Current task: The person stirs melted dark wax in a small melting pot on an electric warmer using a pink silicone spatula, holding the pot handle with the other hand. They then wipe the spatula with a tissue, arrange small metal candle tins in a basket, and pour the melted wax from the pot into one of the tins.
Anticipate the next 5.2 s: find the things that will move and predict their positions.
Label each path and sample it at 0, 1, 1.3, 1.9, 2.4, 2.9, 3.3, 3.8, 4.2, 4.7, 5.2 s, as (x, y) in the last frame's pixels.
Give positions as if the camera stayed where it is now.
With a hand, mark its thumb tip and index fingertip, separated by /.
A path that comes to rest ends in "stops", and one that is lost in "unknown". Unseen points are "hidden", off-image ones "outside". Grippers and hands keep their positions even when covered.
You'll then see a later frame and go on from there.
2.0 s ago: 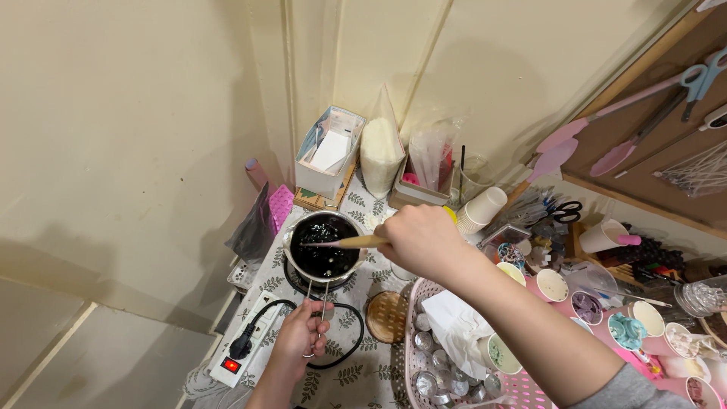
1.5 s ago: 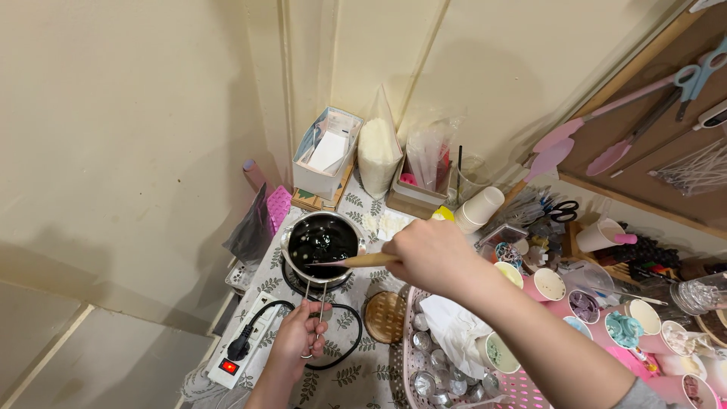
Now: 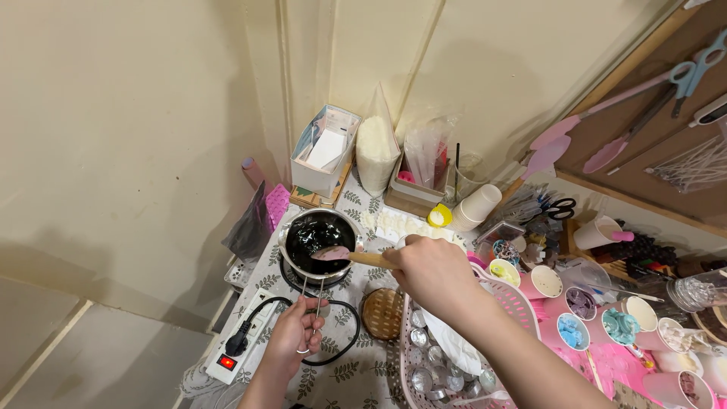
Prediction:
pink silicone spatula with wooden handle: (366, 258) (362, 265) (365, 265) (359, 270) (361, 267) (369, 256) (374, 263) (378, 269) (370, 273) stops
right hand: (399, 271)/(386, 257) (397, 280)/(389, 267) (400, 282)/(388, 264) (401, 285)/(388, 268) (403, 284)/(389, 266) (406, 269)/(403, 259) (421, 280)/(423, 283) (425, 307)/(431, 296) (418, 323)/(422, 311) (416, 329)/(422, 315) (415, 329)/(420, 316)

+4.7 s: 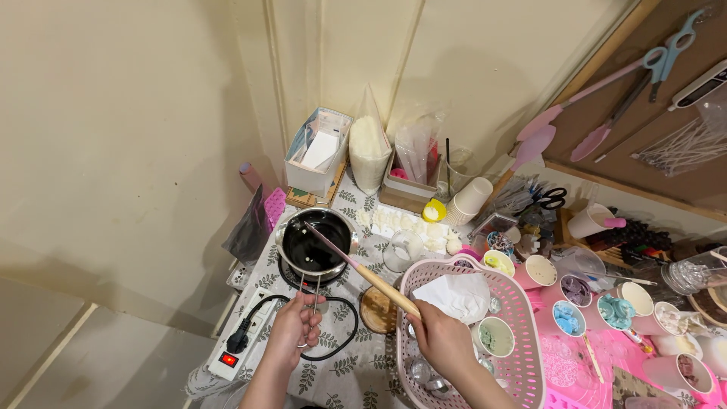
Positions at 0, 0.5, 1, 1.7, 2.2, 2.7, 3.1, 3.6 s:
pink silicone spatula with wooden handle: (362, 270) (362, 268) (370, 265) (400, 266) (424, 266) (419, 266) (418, 270) (429, 262)
white tissue: (454, 299) (454, 299) (454, 299) (454, 299) (465, 296) (472, 293) (450, 301) (399, 308)
left hand: (299, 294)/(323, 303) (294, 293)/(315, 302) (271, 307)/(279, 306) (459, 344)/(450, 336) (467, 339)/(454, 310) (475, 324)/(466, 288) (446, 307)/(447, 306) (391, 294)/(395, 286)
right hand: (411, 318)/(416, 304) (409, 318)/(414, 306) (418, 312)/(405, 324) (452, 304)/(440, 325) (477, 305)/(463, 328) (476, 307)/(463, 330) (477, 313)/(462, 335) (490, 318)/(474, 336)

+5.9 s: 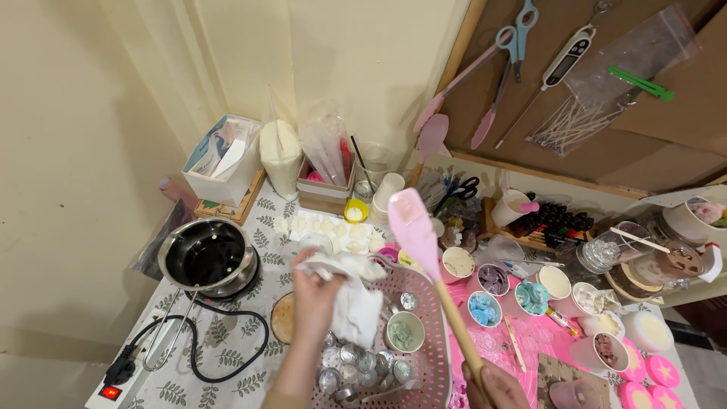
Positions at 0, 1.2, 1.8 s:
pink silicone spatula with wooden handle: (440, 287) (424, 288) (388, 307)
white tissue: (350, 293) (332, 359) (345, 278)
left hand: (338, 272)/(313, 250) (316, 371)/(328, 349) (346, 288)/(340, 270)
right hand: (485, 370)/(465, 380) (469, 363)/(449, 371) (438, 385)/(428, 388)

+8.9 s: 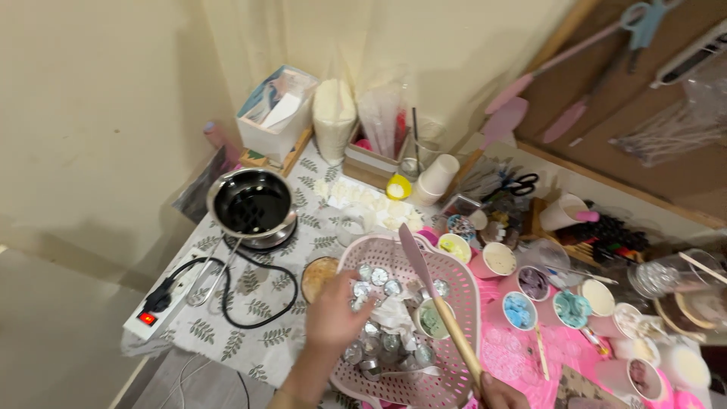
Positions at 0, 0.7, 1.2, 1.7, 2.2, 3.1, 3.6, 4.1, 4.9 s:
pink silicone spatula with wooden handle: (440, 303) (420, 292) (404, 290) (446, 304) (418, 286) (457, 301) (445, 301) (432, 309) (443, 284)
white tissue: (392, 314) (379, 278) (380, 258) (344, 222) (379, 249) (438, 281) (430, 280) (417, 284) (369, 286)
left hand: (373, 297)/(352, 273) (370, 277)/(375, 270) (381, 257)/(378, 244) (346, 223)/(345, 220) (378, 245)/(378, 239) (432, 284)/(446, 255) (430, 286)/(449, 266) (413, 286)/(423, 268) (371, 288)/(365, 269)
right hand: (488, 378)/(479, 390) (443, 360)/(442, 385) (423, 363)/(436, 395) (457, 387)/(451, 374) (434, 362)/(437, 338) (481, 379)/(474, 363) (474, 380)/(466, 367) (453, 373)/(445, 361) (471, 362)/(466, 351)

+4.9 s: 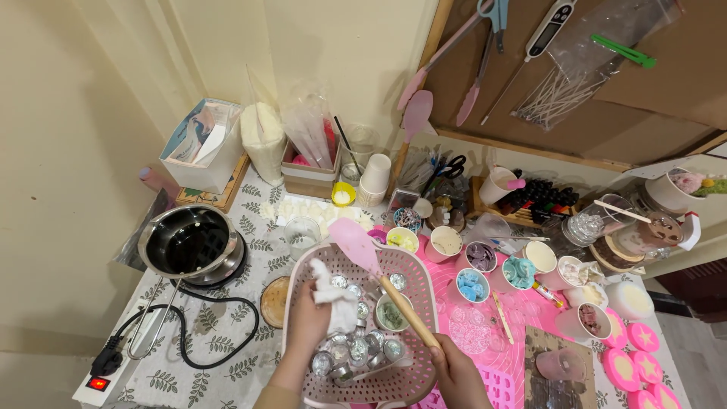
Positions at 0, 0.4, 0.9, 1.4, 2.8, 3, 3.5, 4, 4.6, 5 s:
pink silicone spatula with wooden handle: (384, 282) (352, 269) (342, 273) (344, 281) (352, 293) stops
white tissue: (334, 298) (347, 308) (364, 307) stops
small translucent cup: (557, 365) (557, 365) (557, 365) (557, 365) (576, 378) (580, 370) (582, 352) (342, 290) (262, 307) (271, 300)
left hand: (328, 300)/(320, 283) (335, 318)/(331, 294) (299, 332)/(295, 309) (286, 287)/(281, 271) (332, 296)/(323, 258) (399, 315)/(396, 271) (420, 302)/(418, 253) (330, 316)/(326, 273) (154, 328)/(124, 316) (246, 354)/(235, 345)
right hand: (432, 350)/(428, 340) (386, 335)/(385, 332) (356, 335)/(363, 332) (358, 344)/(362, 334) (548, 381)/(594, 387) (562, 365)/(624, 374) (563, 345)/(613, 333) (332, 310)/(355, 246) (261, 321)/(258, 275) (269, 318)/(269, 271)

